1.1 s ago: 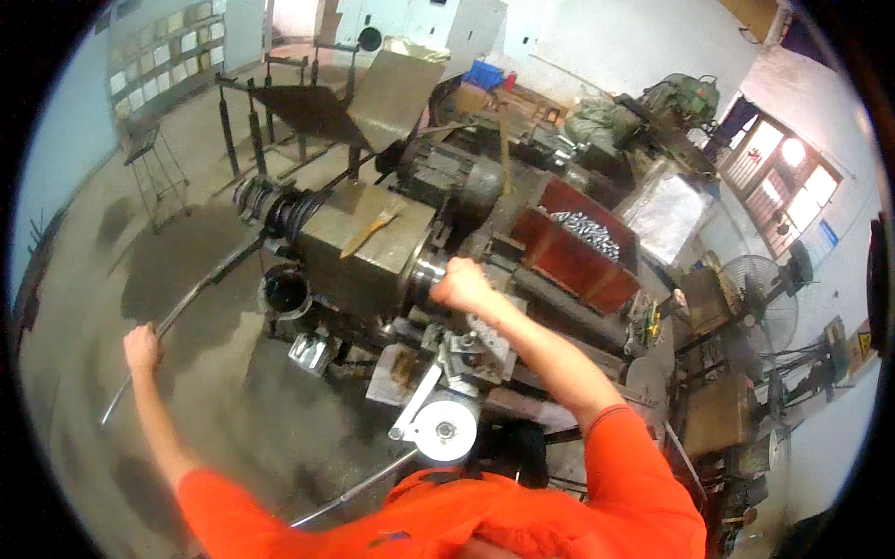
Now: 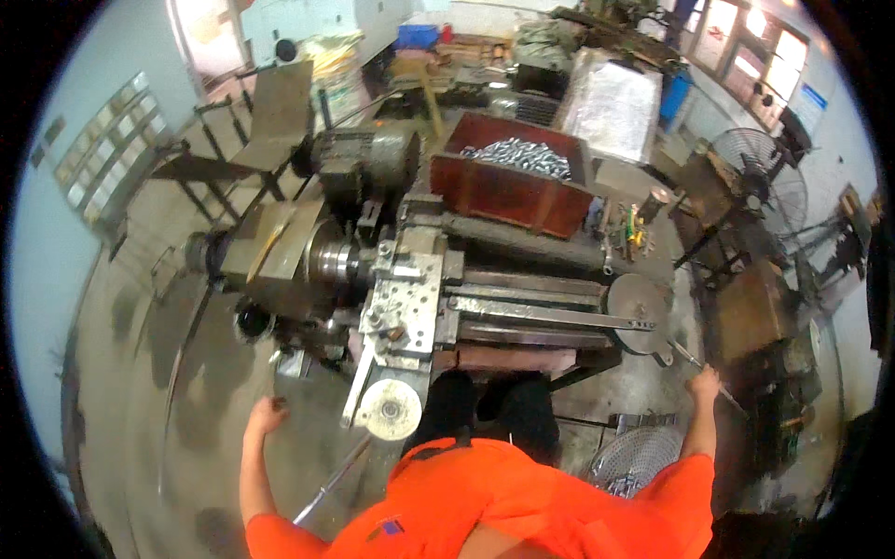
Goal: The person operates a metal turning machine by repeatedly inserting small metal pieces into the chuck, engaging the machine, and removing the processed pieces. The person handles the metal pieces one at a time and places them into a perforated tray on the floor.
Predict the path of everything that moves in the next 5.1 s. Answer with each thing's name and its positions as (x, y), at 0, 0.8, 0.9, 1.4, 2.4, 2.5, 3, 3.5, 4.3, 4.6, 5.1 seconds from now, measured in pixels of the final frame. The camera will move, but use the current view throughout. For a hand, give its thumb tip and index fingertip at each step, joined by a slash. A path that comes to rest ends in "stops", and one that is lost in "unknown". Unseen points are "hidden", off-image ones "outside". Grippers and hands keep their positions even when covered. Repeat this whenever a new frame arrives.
long steel chuck clamping lever: (179, 366) (179, 366) (179, 366) (179, 366) (179, 366) (179, 366) (181, 382) (209, 376) hidden hidden hidden
chrome cross-slide lever with pale disc: (333, 479) (351, 454) (352, 454) (348, 456) (336, 477) stops
steel carriage feed lever with dark disc: (706, 375) (661, 398) (659, 393) (706, 347) (704, 373) stops
small cylindrical metal piece: hidden hidden hidden hidden hidden hidden hidden hidden hidden (636, 481) (574, 373)
left hand: (288, 414)/(282, 403) (360, 457)/(358, 451) (360, 458)/(359, 451) (362, 465)/(360, 457) (289, 368)/(279, 365) (285, 370)/(276, 365) (187, 396)/(181, 408) (219, 408)/(214, 411) (224, 365)/(219, 371) (227, 363)/(221, 370) (306, 341)/(310, 336)
right hand: (691, 381)/(706, 361) (656, 414)/(665, 411) (655, 414)/(664, 410) (696, 346)/(707, 334) (616, 354)/(616, 340) (595, 320)/(593, 301) (366, 283)/(364, 274) (453, 212)/(454, 207) (644, 486)/(645, 484) (627, 492)/(631, 488) (575, 408)/(570, 388)

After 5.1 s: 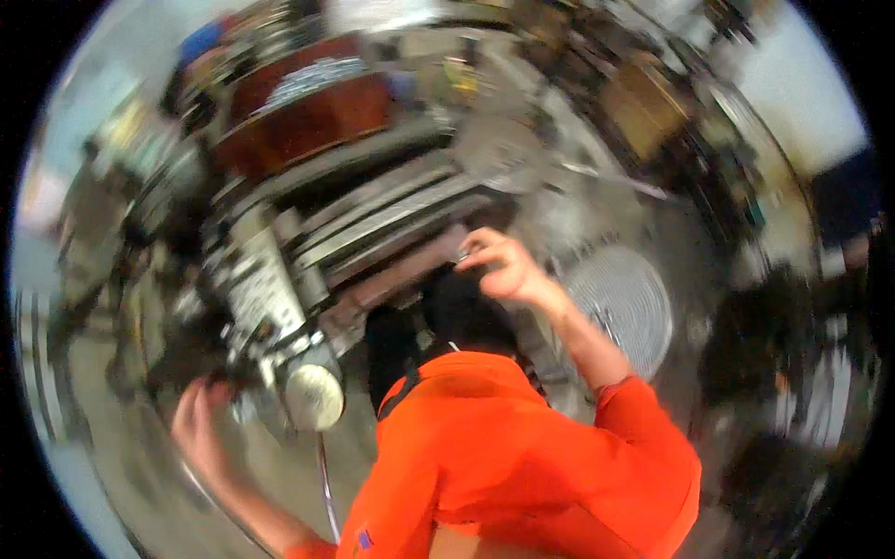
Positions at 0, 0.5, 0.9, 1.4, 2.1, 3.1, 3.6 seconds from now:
long steel chuck clamping lever: hidden (187, 528) (187, 528) (209, 503) (173, 499) (180, 497) (180, 497)
chrome cross-slide lever with pale disc: (326, 486) (326, 486) (326, 486) (326, 486) (326, 486) (326, 486) (325, 451)
steel carriage feed lever with dark disc: (615, 179) (615, 179) (615, 179) (615, 179) (615, 179) (624, 184) (590, 227)
perforated steel tool slide: (263, 293) (263, 293) (263, 293) (263, 293) (263, 293) (300, 284) (276, 293)
small cylindrical metal piece: (463, 254) (270, 341) (233, 352) (216, 283) stops
left hand: (205, 390)/(210, 380) (273, 343)/(288, 353) (240, 375)/(237, 361) (233, 505)/(224, 506) (184, 487)/(175, 485) (294, 454)/(284, 443) (340, 445)/(338, 440)
right hand: (489, 288)/(468, 271) (308, 360)/(282, 352) (262, 343)/(247, 343) (234, 288)/(228, 287) (239, 277)/(220, 271) (611, 191)/(616, 174) (597, 243)/(604, 239)

